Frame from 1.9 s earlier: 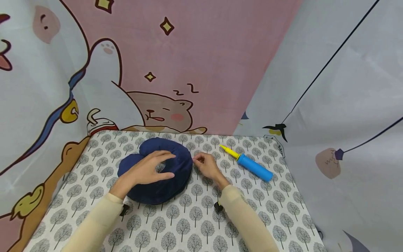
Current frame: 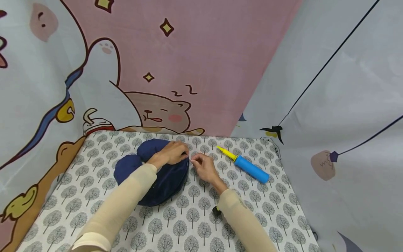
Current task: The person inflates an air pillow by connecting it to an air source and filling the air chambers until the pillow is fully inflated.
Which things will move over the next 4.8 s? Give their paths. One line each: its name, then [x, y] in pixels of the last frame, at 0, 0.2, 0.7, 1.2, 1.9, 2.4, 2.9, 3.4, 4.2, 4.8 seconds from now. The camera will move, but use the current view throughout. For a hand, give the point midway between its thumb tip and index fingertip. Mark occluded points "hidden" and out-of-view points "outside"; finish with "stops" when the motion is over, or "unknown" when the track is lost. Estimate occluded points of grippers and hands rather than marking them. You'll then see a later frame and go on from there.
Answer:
navy blue U-shaped neck pillow: [154, 172] [154, 172] [152, 170] [152, 169] [151, 167] [150, 165] [154, 164] [156, 164] [158, 159] [161, 158]
left hand: [192, 158] [191, 156] [190, 150] [191, 160] [188, 157] [186, 149] [192, 157] [193, 161] [193, 149] [198, 160]
right hand: [195, 161] [195, 163] [192, 167] [192, 164] [190, 165] [188, 169] [193, 163] [194, 163] [194, 168] [199, 163]

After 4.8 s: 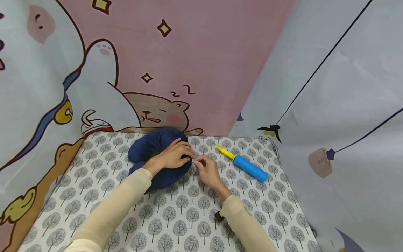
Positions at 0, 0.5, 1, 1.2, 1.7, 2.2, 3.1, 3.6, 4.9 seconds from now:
navy blue U-shaped neck pillow: [160, 158] [160, 158] [161, 156] [161, 156] [163, 157] [164, 158] [165, 158] [169, 161] [172, 166]
left hand: [196, 159] [196, 159] [195, 155] [196, 155] [195, 152] [166, 142] [146, 142] [147, 158] [153, 156]
right hand: [198, 162] [198, 163] [195, 168] [194, 169] [197, 171] [197, 173] [192, 166] [206, 157] [204, 159]

